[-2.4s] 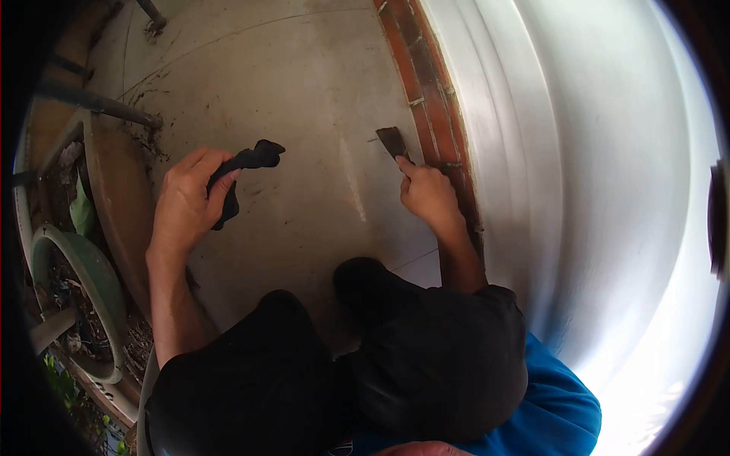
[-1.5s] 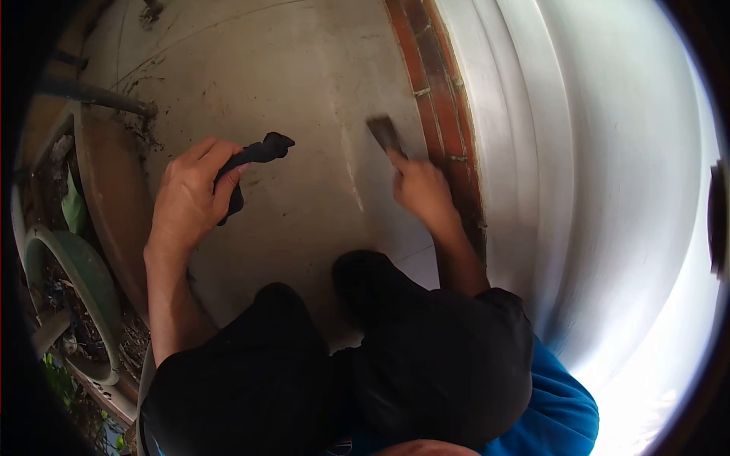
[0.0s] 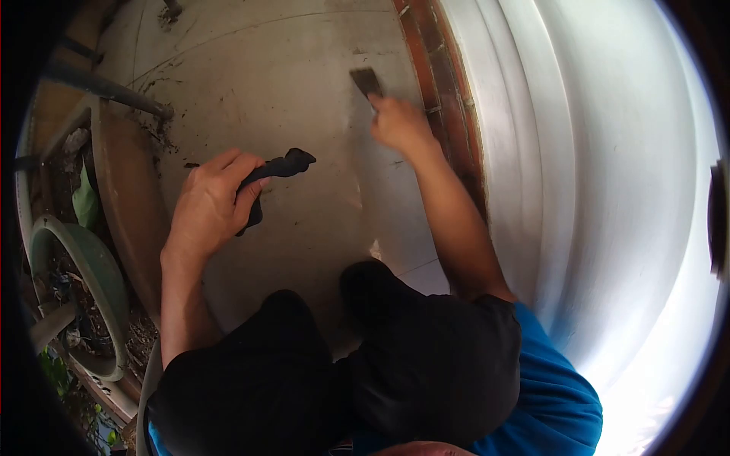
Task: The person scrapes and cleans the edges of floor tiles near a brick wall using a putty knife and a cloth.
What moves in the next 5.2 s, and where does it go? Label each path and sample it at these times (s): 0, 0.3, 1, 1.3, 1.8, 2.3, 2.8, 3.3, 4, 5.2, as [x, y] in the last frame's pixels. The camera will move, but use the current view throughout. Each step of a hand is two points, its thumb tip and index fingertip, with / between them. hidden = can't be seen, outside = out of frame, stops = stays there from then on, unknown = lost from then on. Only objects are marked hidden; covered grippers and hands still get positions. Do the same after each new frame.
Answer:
putty knife with blue and black handle: [373, 91] [367, 71] [404, 73] [422, 129] [408, 68] [395, 30] [402, 116] [382, 58] [365, 36] [382, 42]
black cloth: [270, 172] [259, 171] [258, 168] [269, 173] [254, 169] [262, 168] [270, 174] [262, 173] [260, 172] [271, 178]
left hand: [263, 180]/[257, 170] [254, 178]/[248, 168] [248, 177]/[244, 165] [261, 181]/[257, 170] [248, 177]/[242, 167] [254, 179]/[248, 169] [261, 183]/[255, 177] [254, 183]/[248, 177] [251, 182]/[245, 175] [259, 190]/[255, 181]
right hand: [380, 119]/[373, 100] [375, 98]/[370, 80] [410, 92]/[406, 75] [423, 156]/[420, 135] [412, 85]/[407, 67] [399, 52]/[393, 36] [411, 141]/[403, 121] [391, 79]/[381, 59] [372, 53]/[364, 35] [385, 61]/[381, 41]

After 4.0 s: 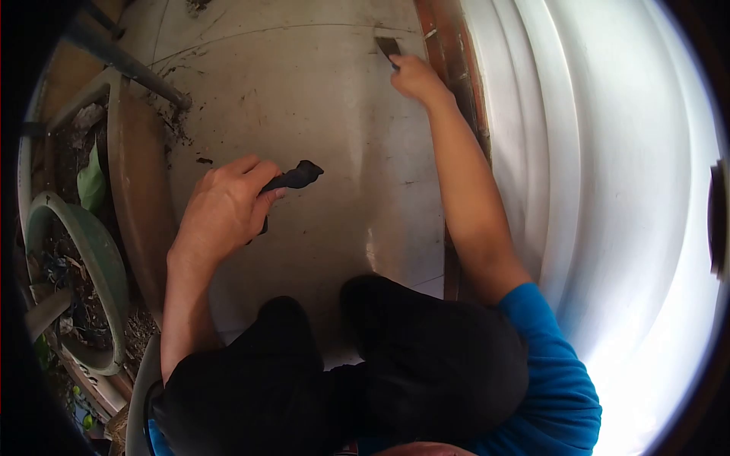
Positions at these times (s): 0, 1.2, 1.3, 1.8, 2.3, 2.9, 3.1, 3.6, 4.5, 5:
putty knife with blue and black handle: [392, 55] [407, 63] [410, 41] [422, 72] outside [415, 82] [417, 45] [426, 77] [410, 27] [398, 83]
black cloth: [286, 181] [295, 188] [290, 185] [299, 191] [292, 194] [288, 189] [284, 188] [288, 189] [284, 157] [278, 134]
left hand: [276, 190]/[271, 181] [282, 199]/[278, 189] [277, 196]/[274, 186] [286, 204]/[282, 191] [283, 203]/[278, 193] [276, 200]/[273, 191] [274, 198]/[271, 187] [277, 200]/[274, 190] [271, 168]/[268, 156] [266, 144]/[260, 133]
right hand: [397, 73]/[391, 54] [408, 82]/[406, 62] [408, 64]/[407, 50] [424, 108]/[424, 75] outside [416, 101]/[415, 88] [418, 62]/[416, 52] [426, 94]/[426, 78] [411, 42]/[409, 33] [398, 105]/[400, 86]

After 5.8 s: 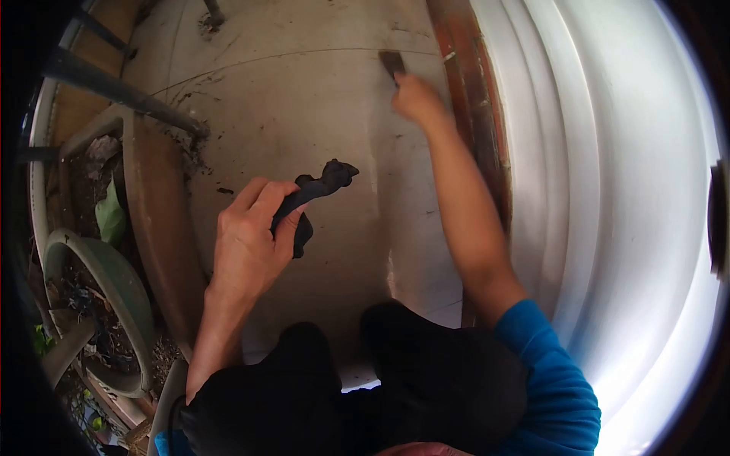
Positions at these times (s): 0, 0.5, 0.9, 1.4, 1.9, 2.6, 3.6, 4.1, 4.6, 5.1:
putty knife with blue and black handle: [397, 72] [418, 164] [450, 232] [436, 209] [355, 242] [376, 250] [346, 234] [334, 226] [328, 221] [326, 220]
black cloth: [307, 196] [309, 203] [327, 216] [311, 188] [394, 226] [461, 316] [455, 263] [418, 228] [454, 185] [425, 81]
left hand: [297, 204]/[292, 190] [299, 211]/[296, 197] [319, 216]/[311, 204] [296, 183]/[288, 174] [364, 232]/[369, 226] [402, 244]/[402, 227] [372, 221]/[373, 209] [361, 215]/[364, 200] [349, 210]/[356, 200] [354, 209]/[357, 198]
right hand: [400, 89]/[400, 78] [427, 193]/[421, 169] [446, 259]/[449, 236] [427, 236]/[440, 216] [374, 288]/[382, 254] [458, 324]/[471, 309] [452, 275]/[463, 261] [424, 244]/[430, 225] [443, 210]/[455, 189] [434, 107]/[435, 79]

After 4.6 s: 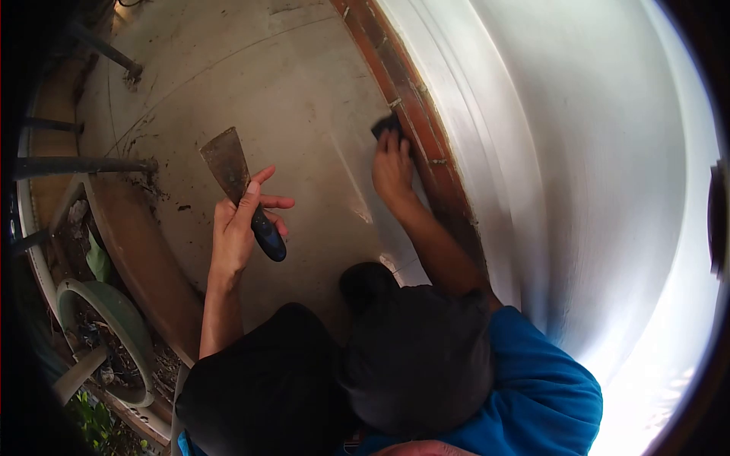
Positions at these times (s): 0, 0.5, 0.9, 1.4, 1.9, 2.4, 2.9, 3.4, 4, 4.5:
putty knife with blue and black handle: [245, 198] [239, 197] [239, 198] [232, 195] [230, 195] [231, 195] [238, 198] [241, 201] [247, 206] [235, 203]
black cloth: [387, 129] [317, 45] [371, 113] [326, 14] [368, 87] [249, 58] [379, 121] [264, 124] [446, 274] [372, 120]
left hand: [252, 181]/[271, 172] [250, 178]/[267, 170] [247, 180]/[267, 174] [239, 178]/[260, 173] [236, 176]/[258, 171] [238, 177]/[260, 171] [245, 178]/[267, 170] [250, 184]/[273, 173] [253, 186]/[276, 173] [244, 185]/[265, 171]
right hand: [384, 156]/[389, 133] [334, 64]/[325, 39] [374, 143]/[373, 116] [323, 29]/[322, 19] [372, 112]/[371, 85] [270, 62]/[258, 46] [378, 148]/[381, 123] [280, 137]/[272, 110] [441, 288]/[447, 270] [377, 144]/[373, 122]

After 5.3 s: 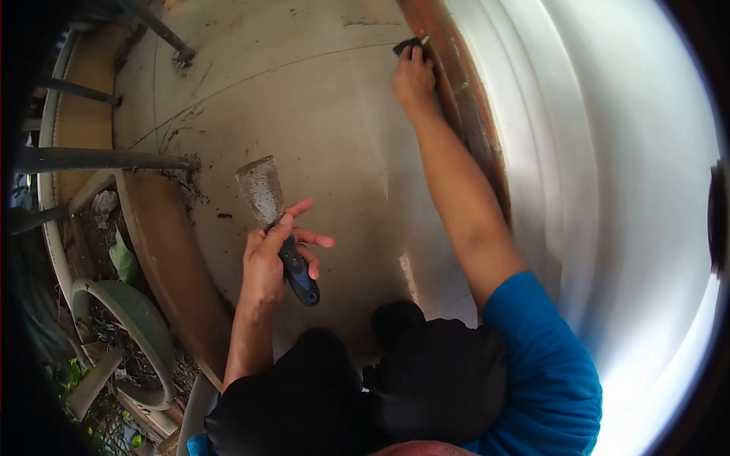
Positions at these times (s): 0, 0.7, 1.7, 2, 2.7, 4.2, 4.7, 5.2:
putty knife with blue and black handle: [277, 230] [244, 235] [279, 213] [338, 192] hidden [383, 216] outside hidden
black cloth: [409, 48] [318, 151] [313, 263] [303, 293] hidden [234, 156] [233, 176] [213, 171]
left hand: [287, 214]/[307, 204] [242, 214]/[278, 226] [293, 239]/[310, 189] [330, 379]/[281, 158] unknown
right hand: [404, 66]/[408, 49] [332, 141]/[317, 122] [300, 274]/[303, 228] [327, 277]/[326, 218] [320, 294]/[308, 226] [345, 223]/[353, 190] unknown

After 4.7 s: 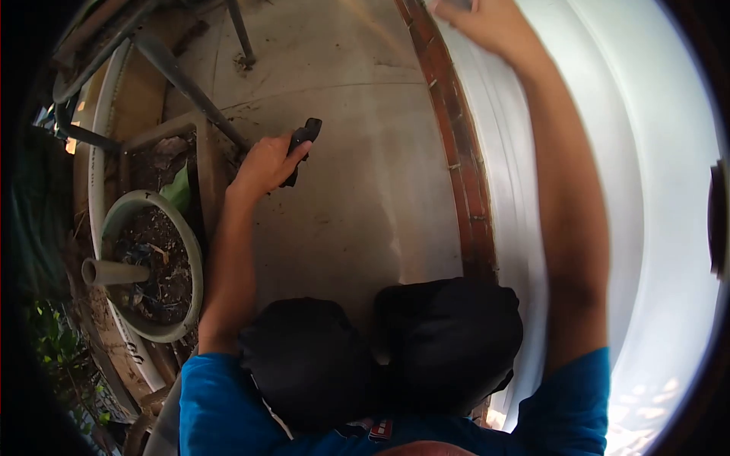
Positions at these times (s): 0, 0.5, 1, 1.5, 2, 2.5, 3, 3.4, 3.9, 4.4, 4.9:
putty knife with blue and black handle: [454, 5] outside outside outside outside outside outside outside outside outside outside
black cloth: [301, 146] [282, 142] [277, 134] [272, 130] [276, 132] [278, 133] [279, 134] [278, 134] [279, 132] [279, 133] [267, 134]
left hand: [307, 141]/[291, 146] [286, 145]/[271, 148] [280, 142]/[265, 144] [275, 137]/[263, 137] [277, 140]/[264, 142] [281, 140]/[267, 147] [280, 141]/[266, 147] [280, 142]/[265, 148] [281, 140]/[265, 148] [281, 140]/[266, 147] [268, 143]/[256, 146]
right hand: [437, 7]/outside outside outside outside outside outside outside outside outside outside outside

